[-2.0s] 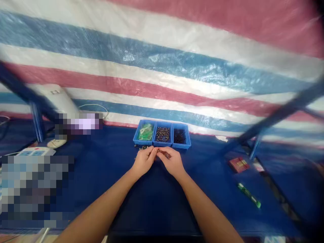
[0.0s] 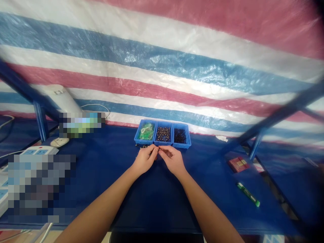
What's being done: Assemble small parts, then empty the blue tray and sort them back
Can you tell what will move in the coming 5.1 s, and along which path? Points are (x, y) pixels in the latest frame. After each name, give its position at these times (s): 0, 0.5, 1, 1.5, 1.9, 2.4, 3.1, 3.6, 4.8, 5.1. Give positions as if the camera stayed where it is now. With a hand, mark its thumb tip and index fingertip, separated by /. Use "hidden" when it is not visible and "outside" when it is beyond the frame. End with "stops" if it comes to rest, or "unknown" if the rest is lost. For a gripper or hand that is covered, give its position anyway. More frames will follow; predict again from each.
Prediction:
small black part: (159, 148) (159, 149) (160, 149) (160, 149) (159, 149) (157, 148) (153, 144) (159, 148) stops
left hand: (158, 149)/(157, 156) (158, 149)/(158, 154) (158, 149)/(158, 154) (158, 150)/(158, 153) (157, 149)/(157, 155) (156, 148)/(155, 157) (153, 147)/(151, 151) (158, 150)/(159, 150) stops
right hand: (161, 152)/(159, 147) (160, 152)/(159, 148) (161, 152)/(159, 147) (161, 152)/(159, 147) (160, 152)/(158, 148) (163, 148)/(163, 141) (155, 162)/(152, 162) (164, 150)/(162, 150) (162, 150)/(161, 148) (161, 151)/(160, 148)

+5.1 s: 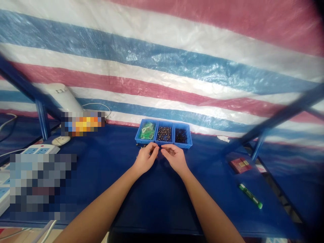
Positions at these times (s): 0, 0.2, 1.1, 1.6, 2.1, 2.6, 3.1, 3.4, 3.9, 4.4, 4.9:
right hand: (162, 150)/(161, 147) (162, 151)/(161, 148) (162, 151)/(161, 148) (162, 150)/(161, 146) (163, 150)/(161, 147) (163, 149)/(161, 147) (163, 150)/(161, 147) (164, 149)/(162, 147) (163, 149)/(162, 147) (162, 150)/(161, 147) (184, 138)/(184, 135)

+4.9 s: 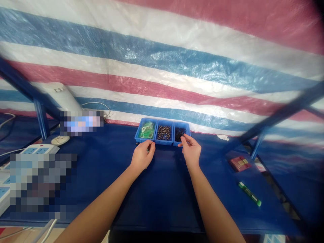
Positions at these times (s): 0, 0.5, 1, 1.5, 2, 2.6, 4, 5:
small black part: hidden hidden hidden hidden hidden (155, 145) (163, 148) (161, 148)
left hand: (154, 144)/(154, 148) (149, 141)/(151, 144) (149, 141)/(151, 144) (146, 140)/(148, 142) (146, 140)/(148, 142) (154, 145)/(155, 148) (161, 152)/(163, 150) (160, 149)/(160, 153)
right hand: (183, 137)/(184, 134) (146, 170)/(147, 163) (142, 170)/(143, 165) (139, 172)/(139, 165) (140, 166)/(138, 164) (157, 159)/(155, 159) (165, 151)/(163, 151) (164, 152)/(161, 148)

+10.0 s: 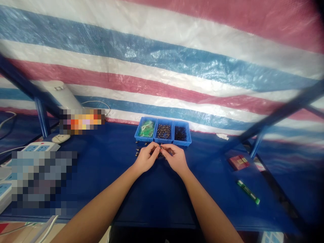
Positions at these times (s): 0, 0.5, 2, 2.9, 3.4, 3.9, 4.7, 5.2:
right hand: (162, 151)/(161, 147) (162, 151)/(160, 147) (169, 155)/(167, 154) (163, 151)/(163, 148) (162, 151)/(160, 147) stops

